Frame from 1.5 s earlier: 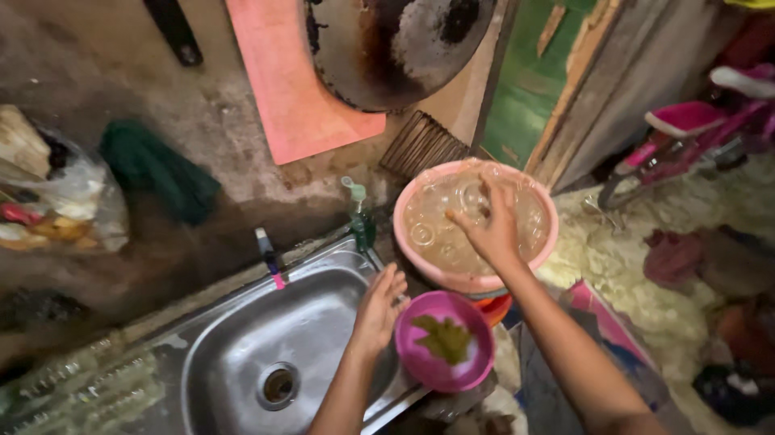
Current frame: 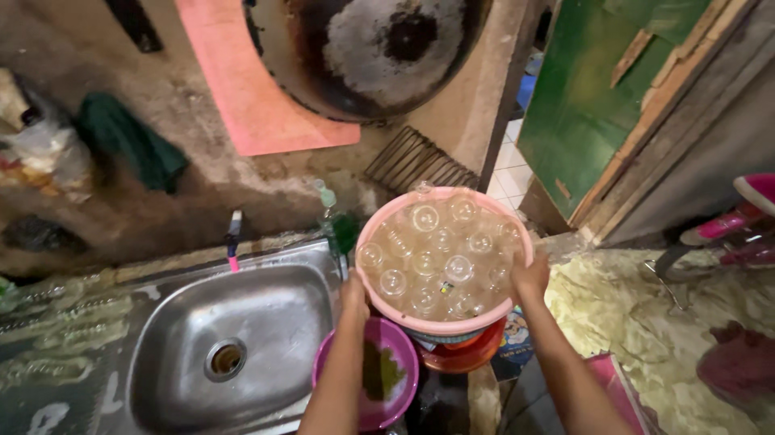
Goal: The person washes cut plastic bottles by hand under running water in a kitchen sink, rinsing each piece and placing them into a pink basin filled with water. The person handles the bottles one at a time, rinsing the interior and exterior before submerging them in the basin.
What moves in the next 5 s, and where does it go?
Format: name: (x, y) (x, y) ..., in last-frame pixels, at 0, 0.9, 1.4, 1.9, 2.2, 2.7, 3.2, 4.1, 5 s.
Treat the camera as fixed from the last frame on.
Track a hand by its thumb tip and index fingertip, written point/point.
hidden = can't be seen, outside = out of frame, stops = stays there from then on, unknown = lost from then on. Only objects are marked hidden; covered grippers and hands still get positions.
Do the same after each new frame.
pink basin of clear plastic bottles: (443, 260) (451, 222) (456, 224) (450, 216) (462, 217) (514, 214) (599, 205) (644, 178) (674, 176)
left hand: (352, 267)/(364, 270) (374, 259)/(371, 248) (379, 259)/(376, 247) (376, 261)/(367, 250) (387, 260)/(376, 250) (437, 251)/(426, 242) (510, 235)/(497, 226) (556, 202)/(546, 197) (589, 192)/(581, 189)
right hand: (517, 250)/(537, 247) (532, 243)/(536, 234) (540, 248)/(547, 240) (539, 240)/(547, 228) (553, 240)/(558, 231) (613, 244)/(618, 232) (705, 247)/(712, 235) (749, 210)/(750, 205) outside

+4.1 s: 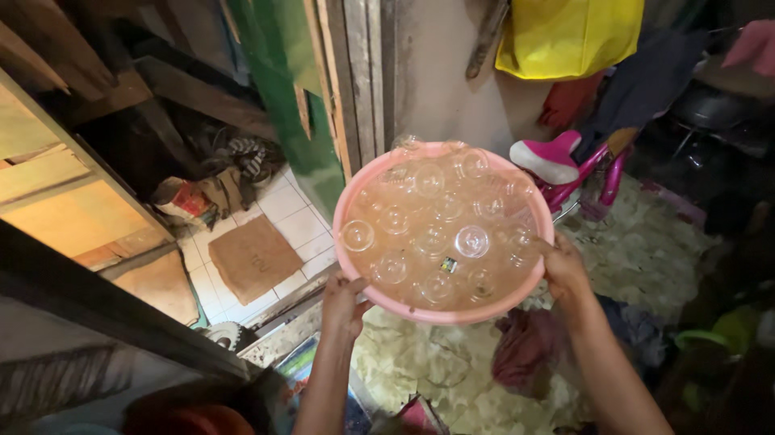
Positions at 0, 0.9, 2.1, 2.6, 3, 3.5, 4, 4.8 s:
pink basin of clear plastic bottles: (443, 231) (470, 211) (466, 200) (454, 178) stops
left hand: (365, 279)/(354, 274) (401, 245)/(393, 241) (411, 237)/(401, 234) (408, 196)/(394, 170) (405, 181)/(403, 160) (416, 150)/(406, 110) (444, 147)/(441, 108) (574, 152)/(583, 111)
right hand: (535, 240)/(534, 231) (553, 218)/(550, 213) (557, 191)/(560, 189) (444, 163)/(456, 125) (421, 135)/(423, 111) (431, 140)/(437, 114) (476, 147)/(495, 122) (583, 173)/(628, 137)

